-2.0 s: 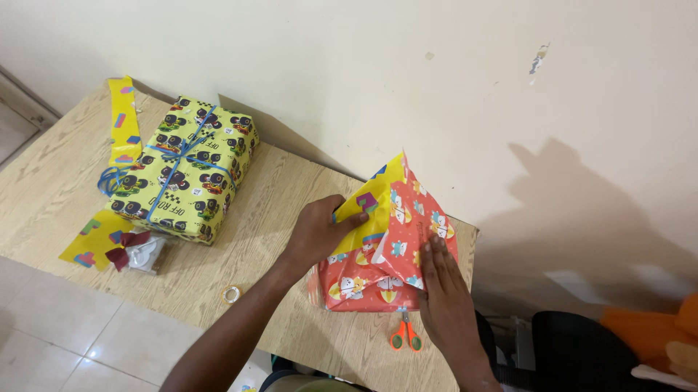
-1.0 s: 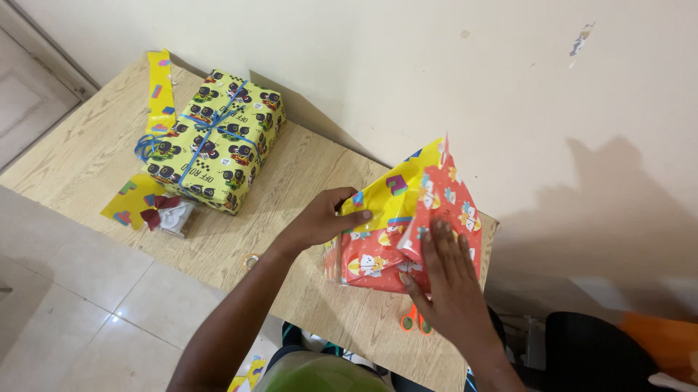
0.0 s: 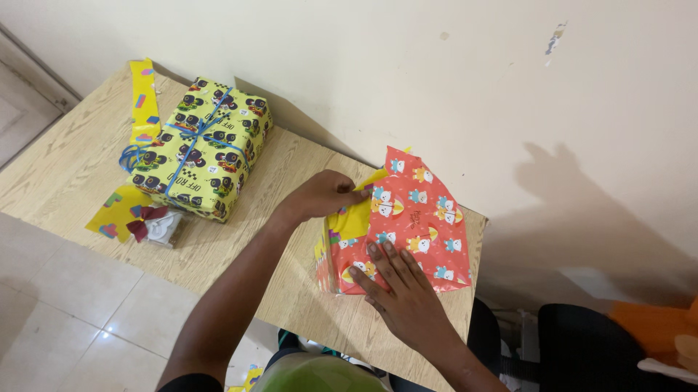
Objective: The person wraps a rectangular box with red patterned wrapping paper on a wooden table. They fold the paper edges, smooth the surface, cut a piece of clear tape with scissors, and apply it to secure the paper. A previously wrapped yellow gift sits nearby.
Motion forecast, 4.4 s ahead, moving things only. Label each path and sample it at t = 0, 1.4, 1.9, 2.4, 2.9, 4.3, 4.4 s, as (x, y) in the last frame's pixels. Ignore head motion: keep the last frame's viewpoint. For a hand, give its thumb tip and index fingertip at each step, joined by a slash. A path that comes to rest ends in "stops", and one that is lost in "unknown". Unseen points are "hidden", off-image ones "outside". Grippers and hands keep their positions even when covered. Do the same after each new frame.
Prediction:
left hand: (369, 191)/(348, 200) (448, 238)/(465, 204) (432, 209)/(423, 194) (424, 209)/(425, 184) (441, 197)/(454, 167) (377, 265)/(386, 226) (375, 270)/(389, 235)
right hand: (365, 297)/(352, 266) (442, 274)/(456, 251) (444, 272)/(449, 247) (431, 274)/(439, 247) (416, 269)/(412, 236) (452, 249)/(453, 242) (464, 246)/(464, 244)

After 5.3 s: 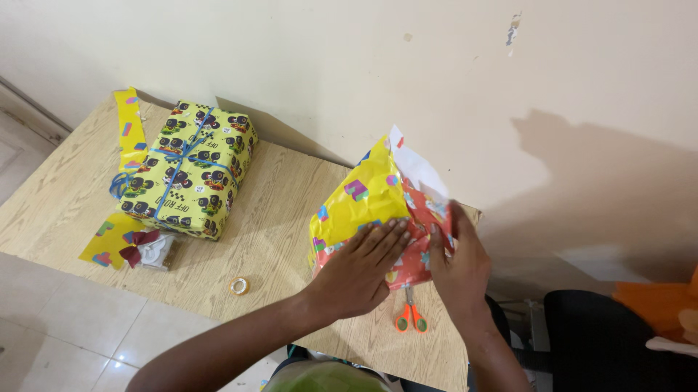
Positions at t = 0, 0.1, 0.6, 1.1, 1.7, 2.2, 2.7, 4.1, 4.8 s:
left hand: (384, 274)/(403, 230) (383, 274)/(400, 231) (383, 282)/(405, 238) (385, 284)/(404, 241) (386, 281)/(405, 241) (385, 280)/(388, 263) (382, 294)/(392, 275) (395, 268)/(395, 218) (381, 266)/(375, 219)
right hand: (437, 230)/(454, 209) (435, 241)/(452, 232) (414, 241)/(418, 226) (415, 232)/(422, 229) (432, 246)/(433, 218) (408, 264)/(403, 227) (399, 265)/(392, 227) (383, 272)/(383, 232) (384, 267)/(382, 224)

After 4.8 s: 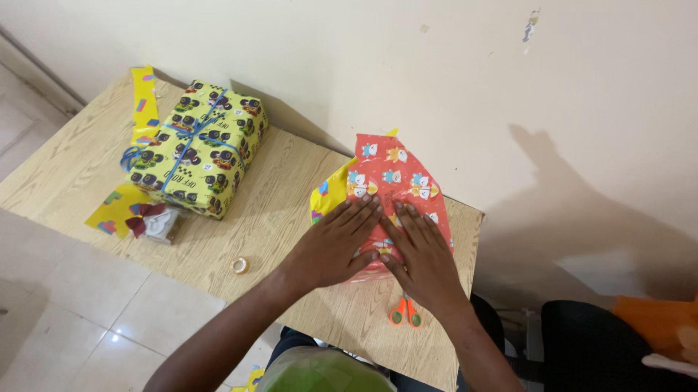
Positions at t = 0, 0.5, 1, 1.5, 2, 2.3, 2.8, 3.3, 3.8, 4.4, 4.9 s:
small roll of clear tape: (240, 265) (240, 265) (240, 265) (240, 265) (244, 275) (251, 314) (249, 321) (263, 342) (306, 340) (355, 324) (357, 327)
left hand: (378, 253)/(376, 206) (317, 238)/(307, 182) (248, 278)/(213, 248) (256, 272)/(228, 241) (245, 294)/(217, 257) (251, 334)/(226, 295) (242, 343)/(199, 296) (253, 365)/(244, 315) (303, 361)/(280, 319) (359, 345)/(334, 310) (366, 344)/(360, 308)
right hand: (381, 254)/(383, 212) (488, 260)/(497, 203) (424, 328)/(435, 305) (333, 333)/(344, 313) (286, 324)/(306, 293) (238, 350)/(267, 280) (248, 350)/(259, 300) (286, 339)/(283, 328) (330, 338)/(329, 331) (391, 339)/(391, 334) (389, 322)/(385, 320)

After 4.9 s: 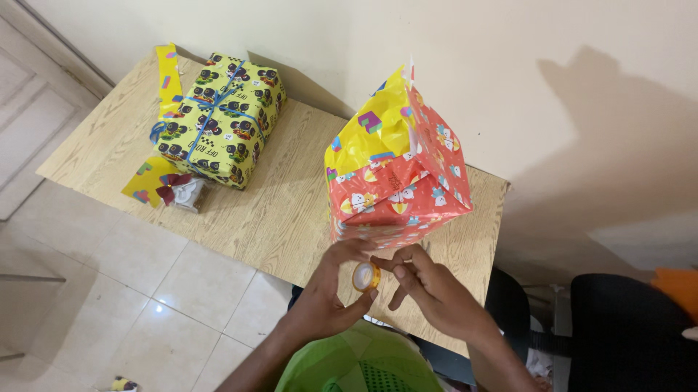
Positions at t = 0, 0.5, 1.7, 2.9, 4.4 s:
small roll of clear tape: (366, 277) (369, 283) (392, 273) (394, 281) (388, 292)
orange-handled scissors: (417, 277) (417, 277) (426, 278) (465, 303) (454, 297)
left hand: (374, 290)/(366, 253) (376, 298)/(399, 266) (393, 291)/(399, 254) (398, 304)/(413, 265) (394, 313)/(412, 268)
right hand: (397, 271)/(395, 272) (425, 250)/(394, 259) (415, 287)/(433, 279) (467, 357)/(464, 294) (451, 334)/(449, 290)

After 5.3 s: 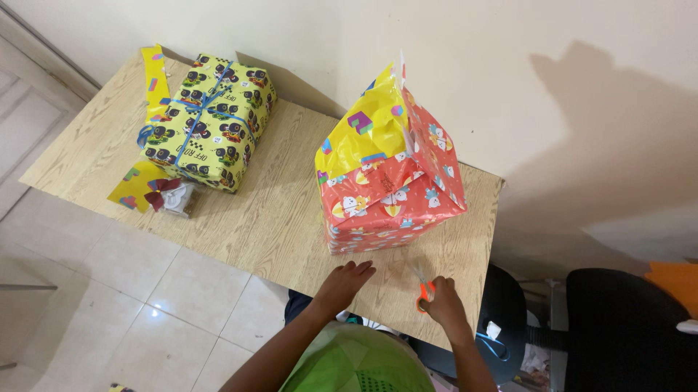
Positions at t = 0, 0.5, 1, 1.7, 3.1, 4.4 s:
orange-handled scissors: (425, 287) (420, 284) (409, 289) stops
piece of clear tape: hidden hidden (406, 260) (419, 260) (389, 204) (392, 212)
left hand: (350, 286)/(373, 268) (348, 283)/(373, 267) (392, 303)/(395, 262) (414, 328)/(406, 285) (360, 215)/(344, 182) (366, 228)/(363, 198)
right hand: (419, 303)/(434, 284) (415, 298)/(428, 286) (414, 286)/(418, 264) (432, 281)/(429, 271) (397, 218)/(407, 196) (400, 221)/(405, 196)

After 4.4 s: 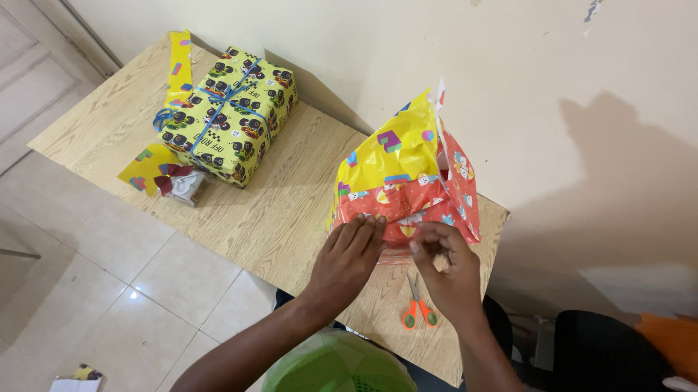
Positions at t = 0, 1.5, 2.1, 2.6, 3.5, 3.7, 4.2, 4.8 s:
piece of clear tape: (406, 235) (382, 230) (379, 228) hidden hidden hidden hidden hidden
left hand: (379, 248)/(380, 218) (367, 256)/(383, 223) (370, 256)/(379, 222) (366, 257)/(378, 223) (373, 250)/(376, 223) (373, 250)/(376, 223) (372, 247)/(377, 218) (376, 254)/(375, 219)
right hand: (413, 246)/(421, 222) (425, 248)/(390, 237) (426, 248)/(387, 238) (398, 263)/(406, 240) (384, 249)/(388, 222) (384, 250)/(384, 221) (384, 250)/(387, 223) (460, 232)/(500, 209)

